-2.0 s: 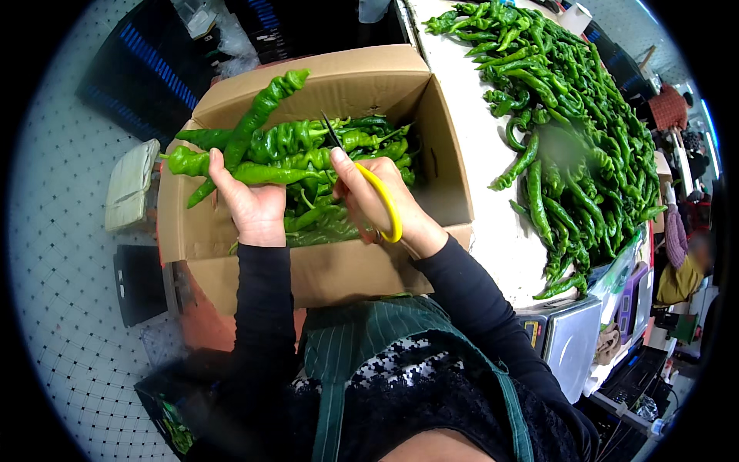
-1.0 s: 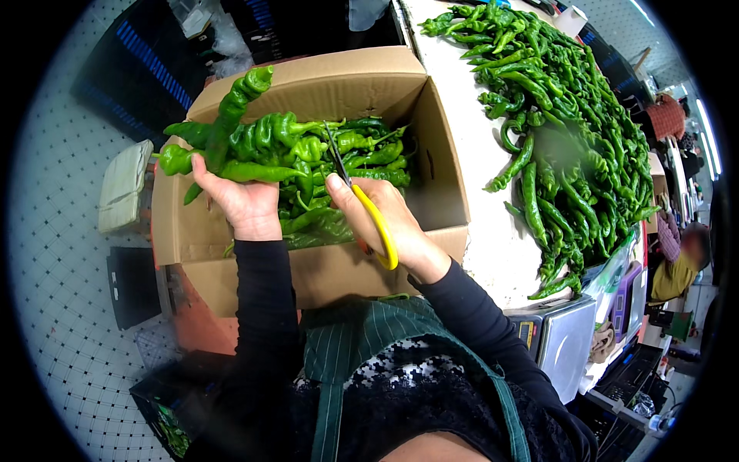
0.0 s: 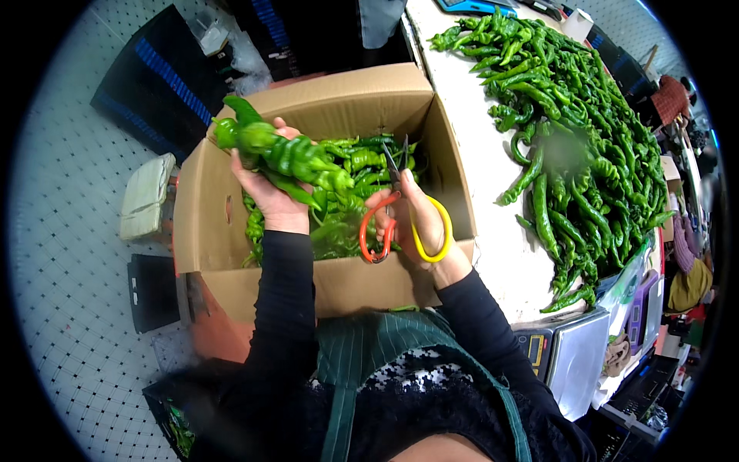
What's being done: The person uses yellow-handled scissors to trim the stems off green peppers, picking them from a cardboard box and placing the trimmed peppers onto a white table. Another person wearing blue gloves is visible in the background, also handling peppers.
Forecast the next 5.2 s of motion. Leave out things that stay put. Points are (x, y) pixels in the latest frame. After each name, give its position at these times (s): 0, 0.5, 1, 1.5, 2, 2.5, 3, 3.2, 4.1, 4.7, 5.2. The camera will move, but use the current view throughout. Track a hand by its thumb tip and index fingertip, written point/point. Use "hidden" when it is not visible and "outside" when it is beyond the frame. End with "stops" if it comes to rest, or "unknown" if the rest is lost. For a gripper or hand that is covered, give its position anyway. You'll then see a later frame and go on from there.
scissors with yellow and orange handles: (402, 199) (413, 193) (418, 232) (442, 192) (464, 189) (458, 189) (454, 189) (454, 190) (426, 193) (442, 191) (425, 183)
bunch of green peppers: (277, 152) (408, 85) (573, 119) hidden hidden hidden hidden hidden hidden hidden hidden
bunch of green peppers: hidden hidden hidden hidden (322, 236) (316, 246) (328, 250) (334, 240) (343, 208) (363, 227) (326, 158)
left hand: (235, 148)/(280, 120) (399, 67)/(423, 66) (580, 79)/(577, 88) (434, 65)/(431, 59) (301, 266)/(304, 233) (296, 265)/(304, 238) (302, 260)/(317, 244) (304, 260)/(325, 232) (313, 242)/(345, 213) (346, 263)/(381, 237) (315, 168)/(343, 144)
right hand: (410, 170)/(373, 206) (415, 172)/(385, 190) (395, 178)/(381, 189) (444, 173)/(412, 189) (471, 172)/(440, 182) (463, 173)/(434, 185) (455, 172)/(429, 187) (456, 173)/(429, 188) (405, 197)/(405, 204) (428, 182)/(420, 192) (392, 198)/(399, 175)

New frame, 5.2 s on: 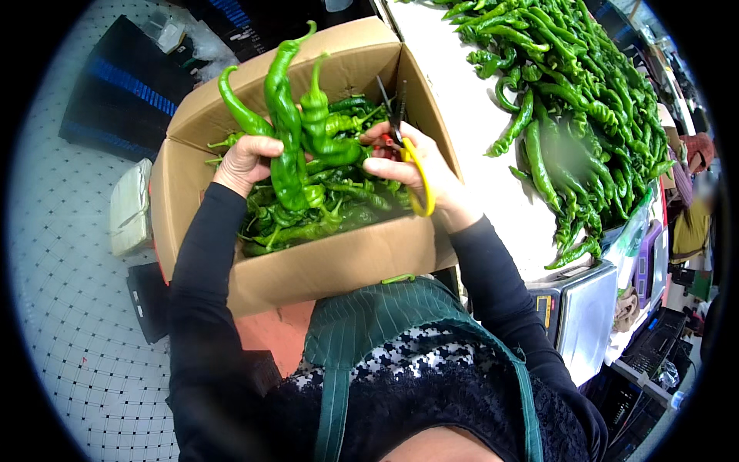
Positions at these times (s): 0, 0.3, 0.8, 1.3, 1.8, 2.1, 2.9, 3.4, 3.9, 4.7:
scissors with yellow and orange handles: (401, 143) (380, 109) (370, 99) (406, 136) (398, 139) (434, 149) (498, 107) outside (355, 69) (408, 124)
bunch of green peppers: (289, 133) (297, 114) (288, 128) (244, 127) (273, 120) (258, 118) (202, 143) (200, 156) (226, 130) (314, 139)
twisted light green pepper: hidden (331, 171) (330, 162) (302, 166) (330, 139) (339, 132) (370, 91) (293, 0) hidden hidden
left hand: (276, 146)/(306, 114) (277, 94)/(311, 89) (243, 97)/(310, 65) (202, 121)/(260, 64) (226, 103)/(253, 83) (207, 100)/(226, 93) (156, 137)/(172, 119) (169, 162)/(185, 118) (216, 158)/(239, 103) (312, 209)/(314, 141)
right hand: (365, 165)/(372, 138) (334, 123)/(351, 111) (330, 119)/(349, 105) (366, 147)/(375, 140) (373, 134)/(371, 142) (414, 132)/(405, 133) (485, 101)/(457, 94) outside (324, 81)/(338, 79) (391, 113)/(393, 155)

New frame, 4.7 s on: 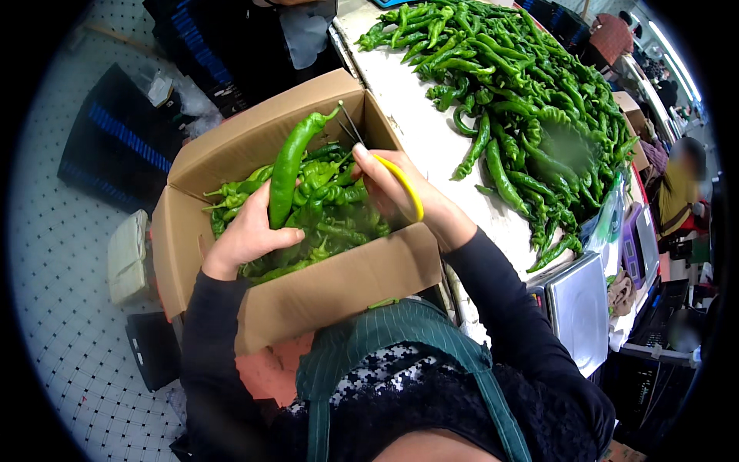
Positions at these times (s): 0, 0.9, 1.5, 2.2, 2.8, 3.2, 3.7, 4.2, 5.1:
scissors with yellow and orange handles: (373, 158) (382, 166) (329, 206) (386, 194) (384, 191) stops
bunch of green peppers: (298, 179) (242, 156) (220, 169) (352, 75) (551, 104) hidden hidden hidden hidden
curved green pepper: hidden hidden hidden hidden hidden (275, 209) (309, 192) stops
bunch of long green peppers: hidden hidden hidden hidden hidden (271, 167) (271, 167) (245, 187) (236, 201)
left hand: (300, 236)/(298, 181) (251, 180)/(251, 148) (206, 165)/(191, 156) (343, 18)/(348, 19) (559, 89)/(542, 76) (273, 144)/(261, 156) (312, 220)/(298, 211) (239, 205)/(234, 193) (221, 198)/(228, 198)
right hand: (357, 150)/(365, 187) (380, 139)/(358, 187) (321, 179)/(307, 227) (395, 167)/(364, 191) (384, 170)/(357, 187) (391, 168)/(366, 184) (395, 164)/(369, 182) (390, 165)/(365, 184) (388, 167)/(364, 186)

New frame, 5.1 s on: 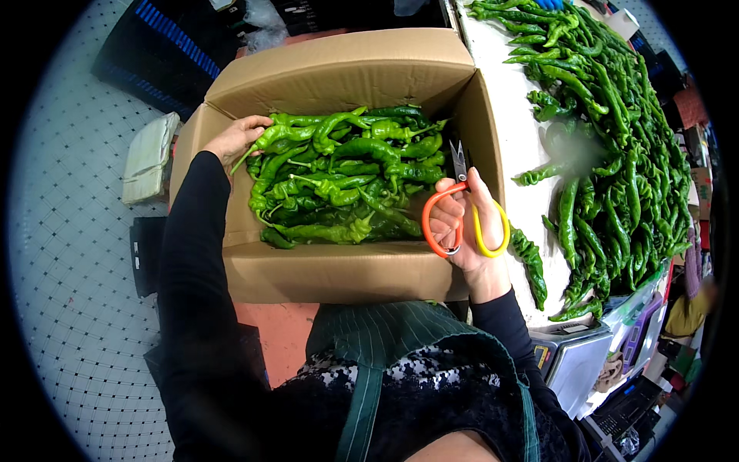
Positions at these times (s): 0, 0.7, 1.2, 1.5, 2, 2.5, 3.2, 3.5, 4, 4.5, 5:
scissors with yellow and orange handles: (464, 192) (461, 191) (462, 193) (460, 191) (461, 192) (442, 199) (407, 209) (398, 205) (412, 180) (448, 192) (465, 192)
bunch of long green peppers: (281, 135) (312, 127) (329, 135) (357, 139) (381, 143) (317, 83) (285, 86) (287, 93) (274, 123) (276, 139) (317, 159)
left hand: (264, 127)/(272, 129) (305, 126)/(311, 120) (309, 162)/(308, 136) (323, 161)/(333, 137) (349, 166)/(356, 144) (311, 72)/(320, 69) (298, 84)/(296, 77) (300, 95)/(297, 83) (263, 127)/(268, 97) (261, 143)/(278, 114) (329, 199)/(339, 156)
right hand: (476, 170)/(447, 185) (472, 169)/(440, 183) (471, 170)/(438, 183) (470, 170)/(435, 184) (470, 171)/(439, 186) (444, 191)/(406, 212) (383, 212)/(421, 214) (371, 208)/(410, 211) (411, 155)/(385, 204) (421, 178)/(412, 199) (447, 181)/(430, 166)

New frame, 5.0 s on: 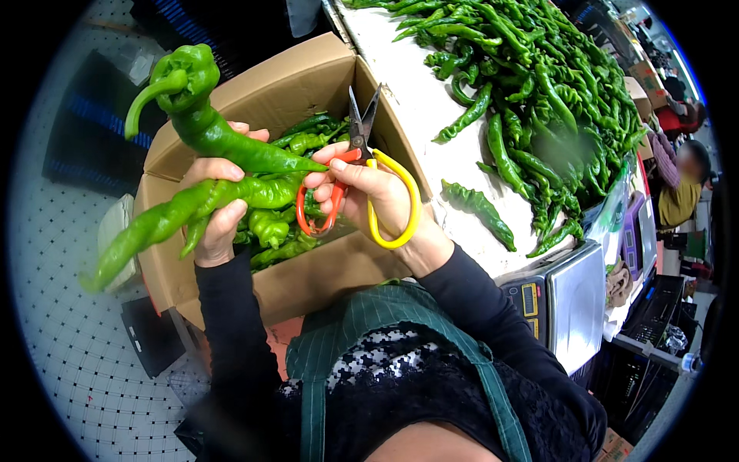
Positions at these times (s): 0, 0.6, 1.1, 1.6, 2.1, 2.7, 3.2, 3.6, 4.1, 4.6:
scissors with yellow and orange handles: (359, 163) (365, 156) (363, 157) (351, 176) (361, 170) (369, 183) (421, 157) (419, 149) (416, 149) (411, 151)
bunch of long green peppers: (208, 179) (220, 159) (201, 94) (243, 37) (315, 12) hidden hidden hidden hidden hidden
left hand: (238, 210)/(235, 173) (242, 189)/(242, 154) (208, 115)/(207, 101) (240, 40)/(236, 29) (327, 13)/(320, 13) outside/(550, 2) (279, 169)/(279, 154) (314, 227)/(326, 197) (304, 197)/(312, 187) (319, 196)/(310, 164)
right hand: (336, 160)/(321, 154) (339, 164)/(327, 153) (333, 159)/(331, 163) (328, 178)/(327, 186) (347, 166)/(330, 175) (344, 160)/(328, 171) (429, 144)/(388, 146) (432, 134)/(397, 135) (425, 133)/(390, 136) (417, 135)/(387, 140)

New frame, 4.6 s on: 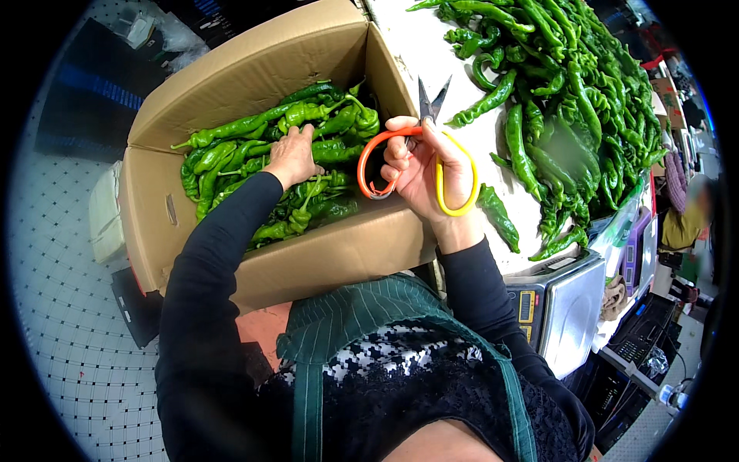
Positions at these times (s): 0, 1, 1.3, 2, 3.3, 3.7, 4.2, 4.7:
dark green pepper: (309, 91) (309, 91) (309, 91) (309, 91) (309, 91) (309, 88) outside hidden
left hand: (316, 170)/(309, 136) (311, 164)/(325, 128) (316, 168)/(332, 115) (329, 161)/(330, 123) (325, 69)/(319, 82) (317, 75)/(312, 77) outside (271, 52)/(273, 35)
right hand: (434, 121)/(399, 123) (425, 122)/(392, 123) (426, 122)/(392, 125) (427, 123)/(391, 125) (425, 126)/(390, 129) stops

